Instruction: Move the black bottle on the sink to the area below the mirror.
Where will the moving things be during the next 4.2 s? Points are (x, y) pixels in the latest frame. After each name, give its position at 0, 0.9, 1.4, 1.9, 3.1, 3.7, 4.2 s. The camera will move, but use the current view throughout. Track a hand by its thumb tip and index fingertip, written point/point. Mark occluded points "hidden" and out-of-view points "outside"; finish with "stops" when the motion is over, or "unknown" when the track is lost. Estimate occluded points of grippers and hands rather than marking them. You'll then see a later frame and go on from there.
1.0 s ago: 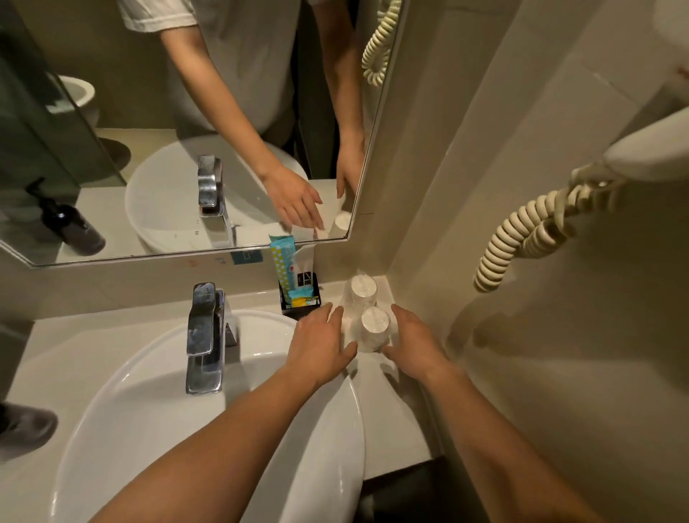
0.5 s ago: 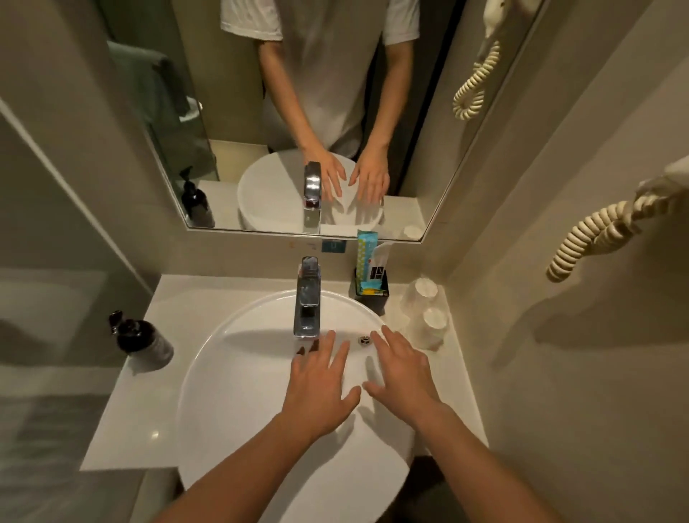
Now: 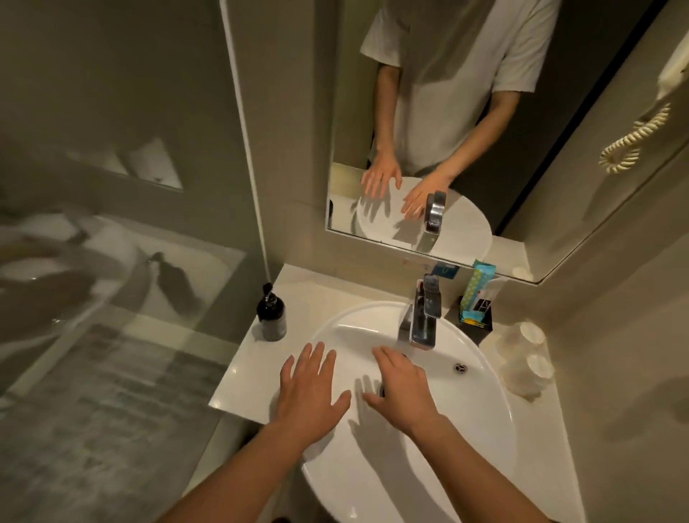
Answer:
black pump bottle: (271, 316) (271, 315) (274, 315) (318, 295) (370, 287) stops
left hand: (348, 384)/(332, 345) (268, 333)/(256, 309) (270, 329)/(265, 304) (315, 303)/(312, 280) (367, 292)/(368, 273) stops
right hand: (362, 391)/(374, 345) (270, 312)/(278, 292) (271, 305)/(271, 296) (321, 284)/(319, 279) (375, 275)/(372, 269) stops

